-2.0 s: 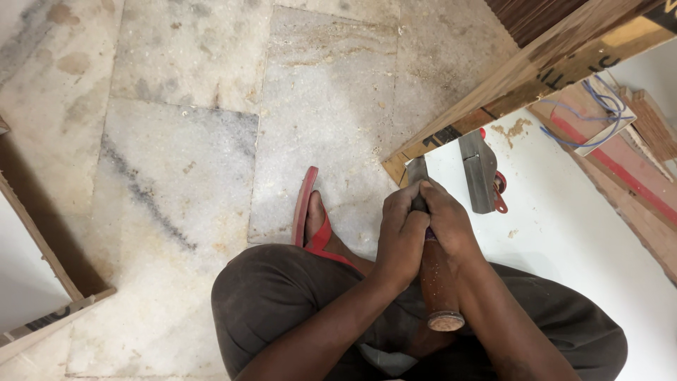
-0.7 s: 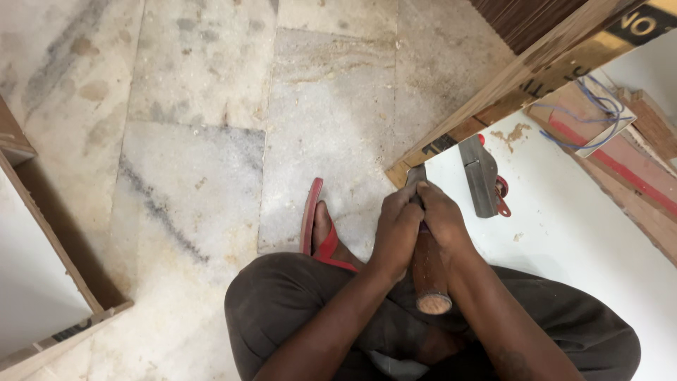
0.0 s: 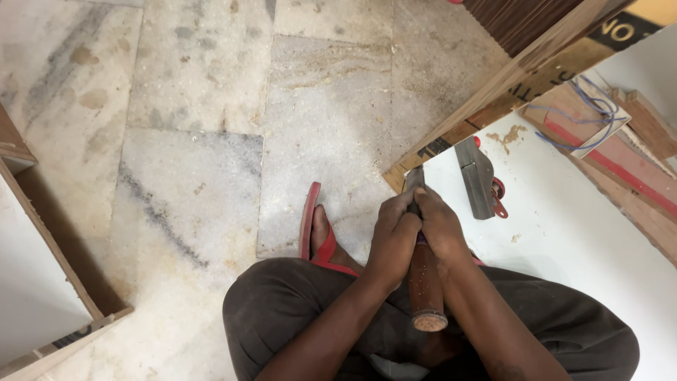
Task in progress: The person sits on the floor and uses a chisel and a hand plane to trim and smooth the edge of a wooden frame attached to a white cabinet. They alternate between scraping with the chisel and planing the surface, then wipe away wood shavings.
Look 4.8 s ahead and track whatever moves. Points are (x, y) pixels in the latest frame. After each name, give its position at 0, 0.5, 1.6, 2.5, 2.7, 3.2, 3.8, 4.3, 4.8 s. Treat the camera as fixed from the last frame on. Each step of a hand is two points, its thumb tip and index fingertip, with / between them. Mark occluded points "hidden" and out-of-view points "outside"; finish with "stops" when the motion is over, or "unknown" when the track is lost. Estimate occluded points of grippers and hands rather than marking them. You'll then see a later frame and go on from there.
wooden-handled chisel: (421, 241) (418, 240) (420, 236) (438, 230) (443, 232) (429, 222) (424, 226) stops
left hand: (410, 213)/(416, 189) (410, 212)/(422, 203) (419, 217)/(429, 214) (441, 256)/(438, 200) (448, 261)/(443, 219) (472, 279)/(459, 267) (461, 272)/(444, 270) (452, 264)/(442, 266) (455, 259)/(447, 260)

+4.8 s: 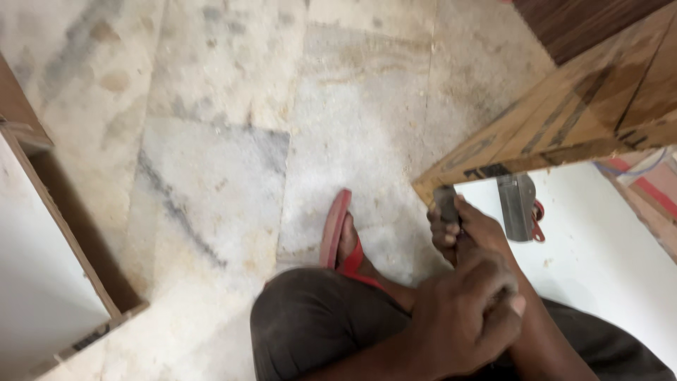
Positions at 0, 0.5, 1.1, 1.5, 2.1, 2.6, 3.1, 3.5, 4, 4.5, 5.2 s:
wooden-handled chisel: (468, 249) (468, 257) (471, 258) (473, 261) (466, 247) (465, 255) (459, 245) (458, 249) (486, 258) (538, 293) (525, 289)
left hand: (518, 304)/(504, 301) (523, 316)/(504, 313) (533, 338)/(509, 326) (525, 333)/(504, 317) (523, 314)/(503, 308) (516, 313)/(501, 303) (509, 303)/(498, 291) (510, 304)/(498, 291) (533, 337)/(525, 319) (473, 192)/(438, 188) (416, 190)/(414, 200)
right hand: (456, 196)/(437, 218) (460, 204)/(443, 218) (464, 205)/(451, 217) (462, 202)/(448, 214) (457, 198)/(439, 219) (456, 195)/(440, 213) (451, 193)/(439, 208) (451, 196)/(434, 212) (475, 198)/(453, 216) (516, 254)/(513, 225) (524, 241)/(501, 227)

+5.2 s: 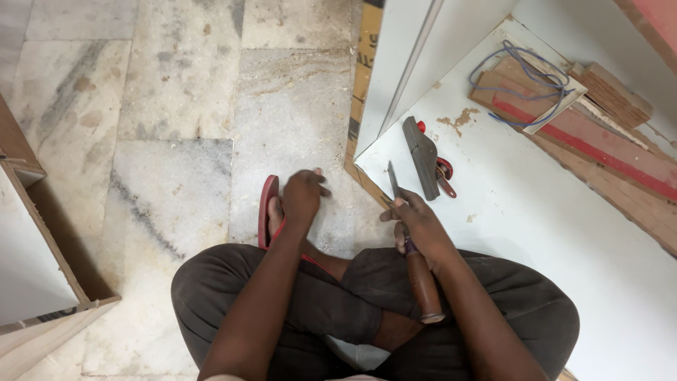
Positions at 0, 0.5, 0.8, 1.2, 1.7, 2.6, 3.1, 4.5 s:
wooden-handled chisel: (410, 243) (368, 219) (339, 213) (327, 208) (330, 205) (328, 210) (331, 209) (406, 231)
left hand: (320, 170)/(324, 181) (343, 237)/(332, 205) (318, 243)/(338, 213) (291, 232)/(322, 206) (294, 231)/(322, 207) (293, 235)/(324, 210) (287, 230)/(316, 203) (341, 221)/(357, 220)
right hand: (394, 197)/(393, 192) (356, 176)/(349, 182) (347, 168)/(337, 182) (345, 164)/(328, 185) (353, 164)/(335, 185) (345, 162)/(327, 185) (358, 168)/(341, 186) (389, 185)/(384, 190)

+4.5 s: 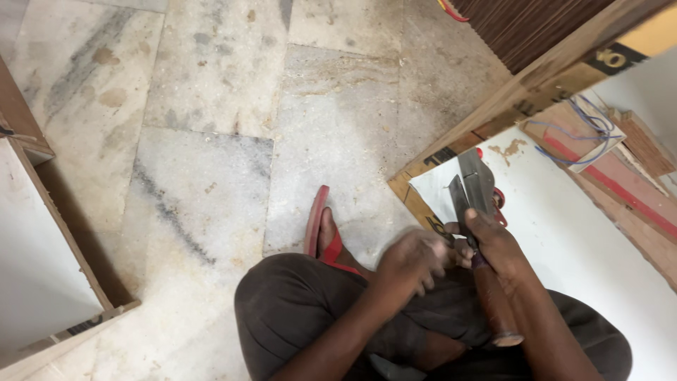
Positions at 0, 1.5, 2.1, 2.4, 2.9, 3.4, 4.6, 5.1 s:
wooden-handled chisel: (479, 259) (465, 229) (466, 227) (466, 227) (467, 230) (464, 228) (463, 227) (467, 231)
left hand: (436, 250)/(440, 246) (422, 198)/(422, 204) (424, 195)/(427, 201) (424, 196)/(425, 201) (425, 196)/(425, 205) (428, 190)/(421, 199) (424, 194)/(424, 203) (429, 197)/(422, 207)
right hand: (468, 212)/(451, 213) (444, 226)/(435, 195) (454, 227)/(437, 193) (454, 225)/(439, 192) (453, 226)/(439, 194) (446, 222)/(441, 189) (449, 224)/(436, 193) (444, 224)/(438, 196)

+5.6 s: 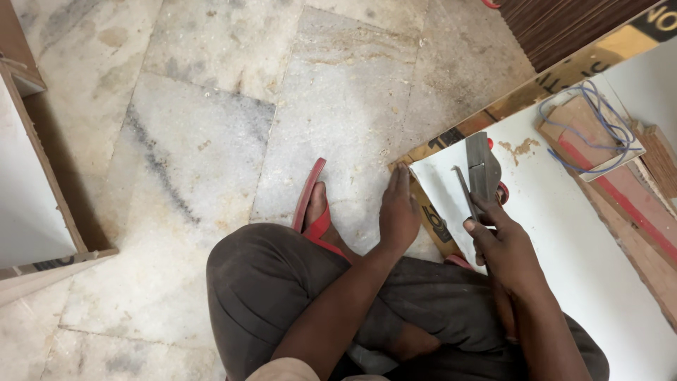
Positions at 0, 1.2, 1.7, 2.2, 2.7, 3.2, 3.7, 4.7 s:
wooden-handled chisel: (488, 254) (457, 267) (464, 212) (445, 190) (453, 192) (451, 189) (508, 261) (489, 200)
left hand: (412, 193)/(400, 161) (390, 197)/(385, 185) (455, 213)/(480, 244) (435, 183)/(480, 212) (442, 181)/(484, 217) (440, 183)/(480, 217) (455, 217)/(450, 233) (452, 178)/(462, 183)
right hand: (466, 224)/(471, 199) (453, 220)/(440, 219) (439, 178)/(435, 181) (425, 170)/(426, 170) (431, 178)/(427, 176) (427, 174)/(424, 176) (481, 217)/(467, 216) (542, 237)/(522, 220)

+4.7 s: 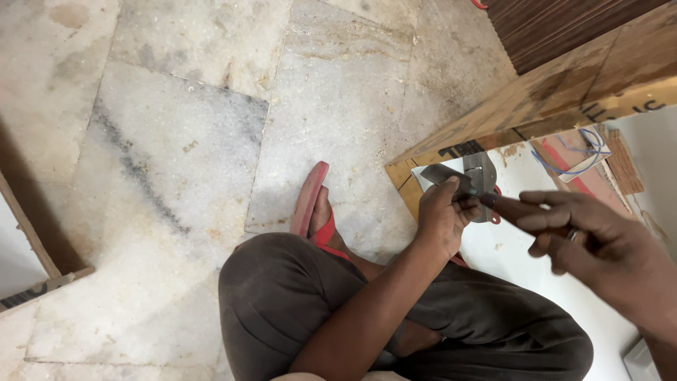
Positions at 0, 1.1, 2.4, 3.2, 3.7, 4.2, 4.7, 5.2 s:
wooden-handled chisel: (495, 202) (473, 175) (480, 175) (478, 174) (478, 176) (488, 176) (481, 174) (489, 193)
left hand: (454, 178)/(462, 183) (452, 170)/(458, 168) (455, 169)/(460, 169) (453, 168)/(458, 168) (452, 170)/(458, 172) (462, 167)/(468, 169) (458, 165)/(465, 169) (468, 183)/(477, 190)
right hand: (552, 241)/(533, 224) (527, 185)/(509, 176) (534, 188)/(514, 181) (529, 191)/(511, 186) (533, 182)/(516, 180) (550, 189)/(529, 187) (539, 180)/(519, 182) (545, 195)/(532, 193)

